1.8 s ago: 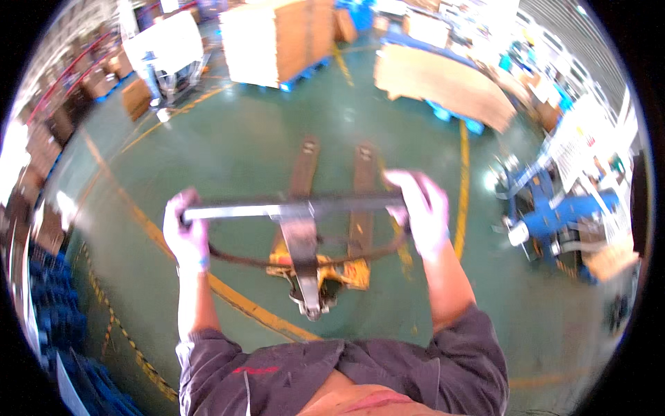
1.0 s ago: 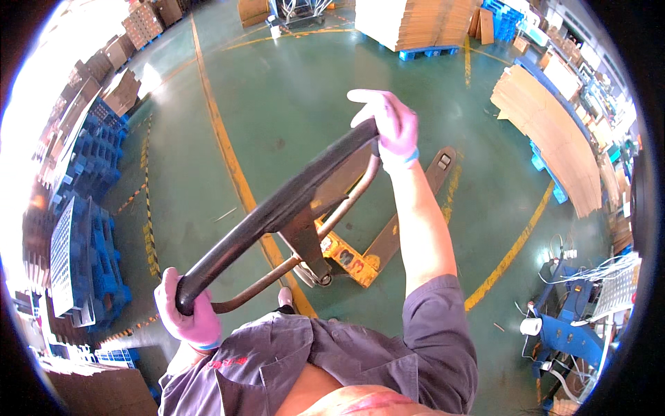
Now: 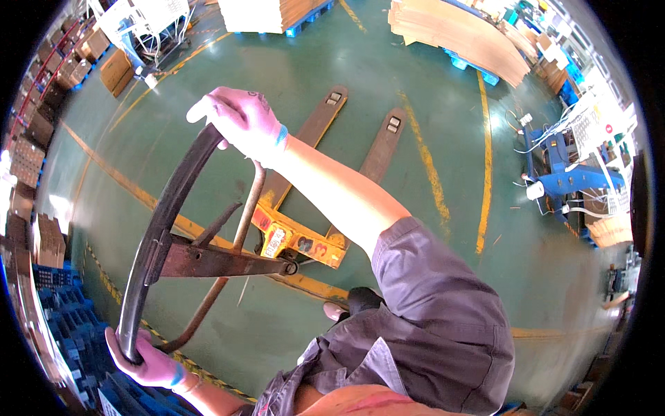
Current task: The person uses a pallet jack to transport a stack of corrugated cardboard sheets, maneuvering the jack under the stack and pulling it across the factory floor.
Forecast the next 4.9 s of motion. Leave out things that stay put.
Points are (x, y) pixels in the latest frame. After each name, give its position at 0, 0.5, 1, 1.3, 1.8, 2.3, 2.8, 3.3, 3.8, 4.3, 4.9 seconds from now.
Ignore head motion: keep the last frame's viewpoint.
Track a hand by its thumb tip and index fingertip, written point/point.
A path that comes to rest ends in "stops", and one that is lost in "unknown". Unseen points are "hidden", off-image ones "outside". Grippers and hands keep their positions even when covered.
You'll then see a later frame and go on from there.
yellow pallet jack: (286, 235) (216, 174) (207, 97) (233, 60) (311, 32) (371, 8) (450, 26) (488, 43) (507, 51) (520, 56) (531, 51)
left hand: (129, 339)/(108, 331) (75, 180)/(69, 171) (131, 58)/(130, 51) (196, 10)/(195, 4) outside outside (460, 6)/(463, 2) (498, 24)/(499, 20) (512, 30)/(511, 26) (507, 20)/(504, 16) (508, 22)/(507, 17)
right hand: (207, 102)/(198, 122) (139, 95)/(145, 98) (166, 40)/(168, 35) (209, 15)/(210, 8) outside outside (511, 33)/(507, 35) (553, 64)/(548, 65) (565, 73)/(559, 73) (553, 54)/(549, 54) (553, 52)/(547, 51)

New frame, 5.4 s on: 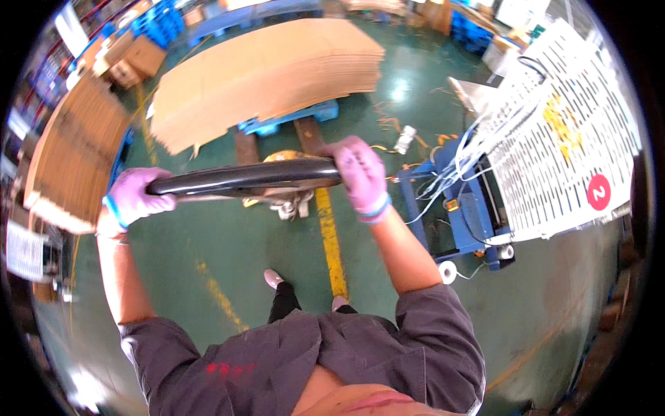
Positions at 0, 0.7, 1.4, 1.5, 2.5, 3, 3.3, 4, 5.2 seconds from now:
yellow pallet jack: (286, 172) (271, 216) (274, 229) (276, 241) (272, 188) (283, 164) (278, 160) (274, 160) (268, 166)
low stack of corrugated cardboard sheets: (265, 75) (265, 75) (241, 152) (242, 167) (251, 126) (269, 110) (262, 106) (257, 102) (250, 103)
blue plastic pallet: (289, 119) (289, 119) (278, 198) (281, 213) (282, 168) (293, 143) (287, 139) (282, 138) (278, 144)
left hand: (174, 200)/(172, 186) (285, 375)/(283, 369) (276, 349)/(279, 338) (269, 320)/(271, 309) (241, 257)/(242, 245) (277, 302)/(276, 294) (290, 320)/(293, 310) (278, 318)/(278, 312) (254, 277)/(258, 260)
right hand: (338, 155)/(328, 154) (364, 365)/(360, 355) (367, 330)/(367, 323) (365, 301)/(367, 293) (349, 239)/(342, 227) (373, 274)/(369, 269) (375, 298)/(373, 293) (366, 298)/(364, 294) (358, 256)/(354, 249)

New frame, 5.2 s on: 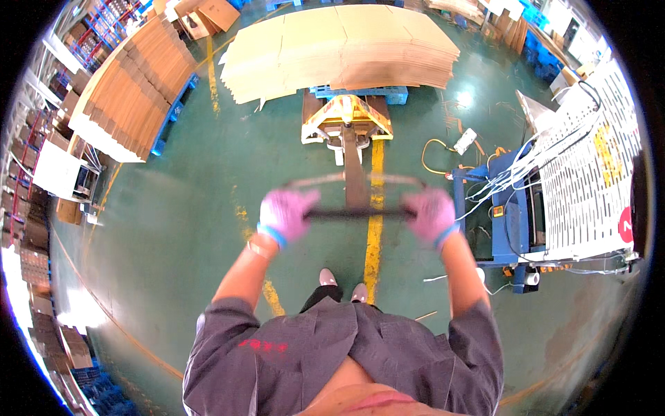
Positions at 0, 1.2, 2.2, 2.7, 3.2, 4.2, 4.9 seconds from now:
yellow pallet jack: (346, 110) (342, 106) (353, 112) (357, 114) (348, 87) (354, 15) outside
low stack of corrugated cardboard sheets: (341, 50) (333, 43) (349, 48) (353, 49) (343, 29) outside outside
blue plastic pallet: (359, 93) (356, 88) (366, 93) (371, 96) (361, 71) (361, 7) outside
left hand: (305, 214)/(314, 198) (308, 252)/(312, 243) (308, 229)/(316, 209) (307, 180)/(315, 156) (289, 220)/(287, 191) outside outside
right hand: (411, 217)/(408, 210) (401, 256)/(399, 249) (405, 232)/(408, 224) (413, 183)/(416, 173) (403, 227)/(404, 209) outside outside

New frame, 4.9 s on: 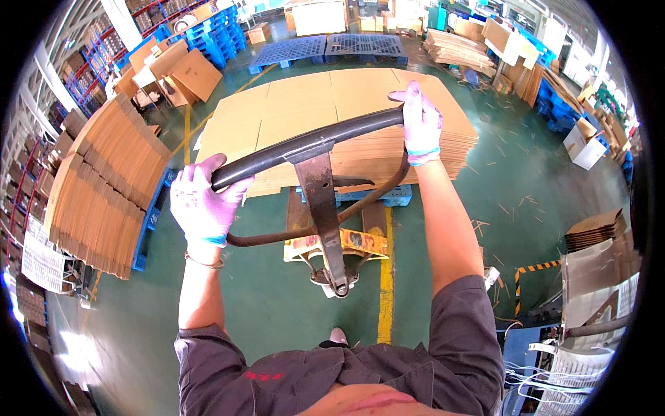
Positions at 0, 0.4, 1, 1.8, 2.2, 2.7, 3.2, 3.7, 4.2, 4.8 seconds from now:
yellow pallet jack: (335, 241) (322, 168) (338, 94) (312, 55) (314, 46) (313, 43) (314, 43) (330, 43) (332, 52) (315, 51)
low stack of corrugated cardboard sheets: (336, 123) (330, 79) (342, 38) (315, 22) (317, 16) (316, 14) (318, 18) (343, 67) stops
blue plastic pallet: (354, 194) (339, 134) (343, 73) (323, 43) (324, 36) (323, 33) (323, 34) (337, 96) stops
left hand: (253, 179)/(221, 160) (244, 103)/(228, 89) (275, 56)/(261, 47) (288, 31)/(279, 24) (288, 25)/(279, 20) (287, 24)/(278, 18) (285, 24)/(277, 18) (280, 25)/(272, 19) (282, 23)/(272, 19) (275, 34)/(267, 26)
right hand: (413, 87)/(394, 100) (368, 64)/(363, 71) (359, 31)/(358, 38) (356, 11)/(352, 20) (351, 9)/(348, 17) (350, 8)/(347, 14) (334, 28)/(335, 17) (330, 20)/(325, 13) (328, 16)/(325, 12) (323, 23)/(323, 22)

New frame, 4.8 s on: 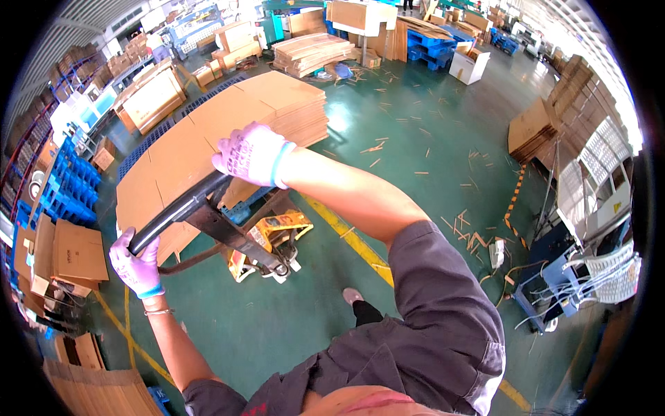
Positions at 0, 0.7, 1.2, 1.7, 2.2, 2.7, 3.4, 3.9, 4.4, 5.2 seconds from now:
yellow pallet jack: (262, 237) (303, 313) (315, 349) outside outside hidden hidden hidden hidden hidden
left hand: (155, 239)/(129, 232) outside/(307, 412) outside outside outside unknown
right hand: (233, 166)/(229, 160) (380, 377)/(376, 374) (390, 402)/(386, 400) outside unknown

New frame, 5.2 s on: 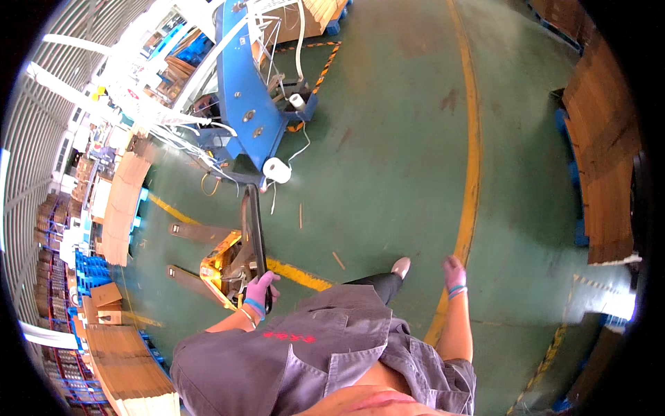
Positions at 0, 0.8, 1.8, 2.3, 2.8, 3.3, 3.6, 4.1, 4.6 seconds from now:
yellow pallet jack: (218, 270) (355, 143) (467, 26) (467, 1) outside outside outside outside outside
left hand: (269, 271)/(277, 278) (429, 143)/(430, 156) (485, 32)/(487, 40) (472, 3)/(473, 7) outside outside outside outside outside
right hand: (446, 261)/(446, 257) (548, 184)/(546, 187) (547, 97)/(546, 99) (507, 36)/(506, 38) (519, 41)/(519, 43) outside outside outside outside

